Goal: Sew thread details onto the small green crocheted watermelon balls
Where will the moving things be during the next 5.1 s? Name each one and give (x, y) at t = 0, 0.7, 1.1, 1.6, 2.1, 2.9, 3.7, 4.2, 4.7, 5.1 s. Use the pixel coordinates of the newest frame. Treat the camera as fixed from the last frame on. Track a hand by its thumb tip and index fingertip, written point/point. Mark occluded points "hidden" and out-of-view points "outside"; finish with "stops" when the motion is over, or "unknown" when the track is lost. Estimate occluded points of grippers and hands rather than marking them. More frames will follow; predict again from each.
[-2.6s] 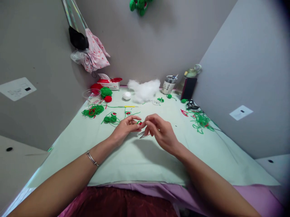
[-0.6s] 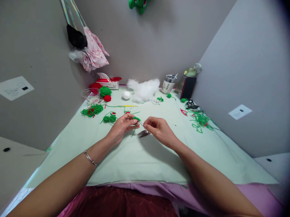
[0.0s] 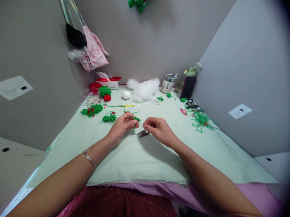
small green and red crocheted watermelon piece: (136, 119) (137, 120) (136, 120) (139, 120) (140, 122) (139, 125) (138, 121) (139, 122) (141, 124) (141, 125)
sewing needle with black thread: (143, 125) (143, 124) (143, 124) (143, 120) (142, 120) (146, 115) (144, 123) stops
left hand: (138, 121)/(135, 119) (139, 122)/(136, 119) (138, 122)/(137, 120) (138, 117)/(138, 118) (140, 122)/(139, 121) (141, 124)/(137, 123) (140, 122)/(136, 120) (139, 122)/(139, 120) (139, 124)/(140, 122) (139, 124)/(141, 123)
right hand: (145, 126)/(144, 130) (144, 124)/(144, 127) (143, 125)/(144, 127) (143, 120)/(143, 122) (143, 120)/(142, 122) (149, 118)/(147, 121) (147, 124)/(145, 127) stops

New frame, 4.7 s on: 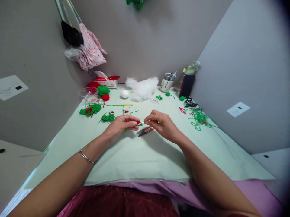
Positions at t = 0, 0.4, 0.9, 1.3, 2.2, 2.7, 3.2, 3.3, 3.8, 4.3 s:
sewing needle with black thread: (143, 122) (143, 123) (142, 123) (142, 124) (141, 121) (138, 123) (133, 139) (136, 136) (150, 120) (142, 120)
right hand: (147, 122)/(144, 124) (147, 122)/(144, 125) (147, 123)/(142, 125) (147, 124)/(143, 126) (144, 122)/(140, 122) (142, 127)/(138, 129) (137, 138)/(136, 143) (140, 135)/(139, 139) (153, 118)/(152, 121) (145, 122)/(142, 124)

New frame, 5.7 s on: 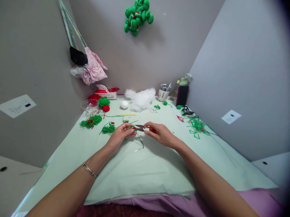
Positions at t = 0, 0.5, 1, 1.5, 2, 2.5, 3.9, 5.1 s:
small green and red crocheted watermelon piece: (134, 128) (134, 128) (133, 127) (134, 129) (134, 128) (117, 117) hidden hidden
sewing needle with black thread: (137, 150) (137, 150) (137, 150) (137, 150) (137, 150) hidden (152, 120) (141, 128)
left hand: (135, 129)/(134, 127) (135, 128)/(134, 127) (135, 129)/(133, 127) (136, 130)/(134, 128) (135, 129)/(133, 128) (118, 118)/(116, 116) (141, 138)/(138, 140) (141, 137)/(140, 139)

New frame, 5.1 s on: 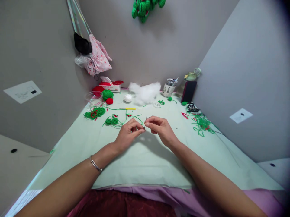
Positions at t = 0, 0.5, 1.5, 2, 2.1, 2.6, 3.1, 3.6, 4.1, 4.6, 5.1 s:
small green and red crocheted watermelon piece: (129, 115) (129, 115) (127, 106) (137, 119) (137, 119) (137, 121) (139, 122) (141, 124) (139, 123) (141, 124) (143, 129)
sewing needle with black thread: (146, 120) (146, 121) (148, 116) (144, 124) (144, 124) (143, 125) (144, 124) (144, 124) stops
left hand: (145, 130)/(143, 132) (143, 130)/(140, 127) (128, 106)/(129, 104) (137, 119)/(135, 118) (138, 120)/(136, 119) (139, 121)/(138, 121) (140, 122)/(139, 122) (142, 124)/(142, 125) (139, 123)/(140, 123) (142, 125)/(142, 126) (146, 131)/(144, 133)
right hand: (145, 124)/(146, 125) (147, 122)/(147, 123) (150, 118)/(149, 121) (145, 124)/(144, 126) stops

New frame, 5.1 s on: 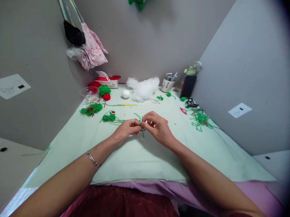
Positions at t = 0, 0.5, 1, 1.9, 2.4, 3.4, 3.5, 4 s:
small green and red crocheted watermelon piece: (140, 125) (141, 126) (140, 125) (136, 118) (136, 118) (141, 120) stops
sewing needle with black thread: (142, 122) (155, 109) (163, 106) (145, 121) (145, 121) (143, 118) (143, 117) (146, 114)
left hand: (144, 127)/(142, 129) (143, 125)/(140, 126) (142, 125)/(140, 126) (139, 120)/(137, 120) (139, 120)/(136, 119) (141, 122)/(139, 122) (140, 121)/(138, 122) (138, 123)/(137, 118)
right hand: (143, 122)/(143, 125) (155, 109)/(156, 113) (163, 103)/(165, 108) (148, 121)/(146, 124) (148, 122)/(146, 125) (143, 120)/(144, 122) (144, 119)/(144, 121) (146, 117)/(145, 120)

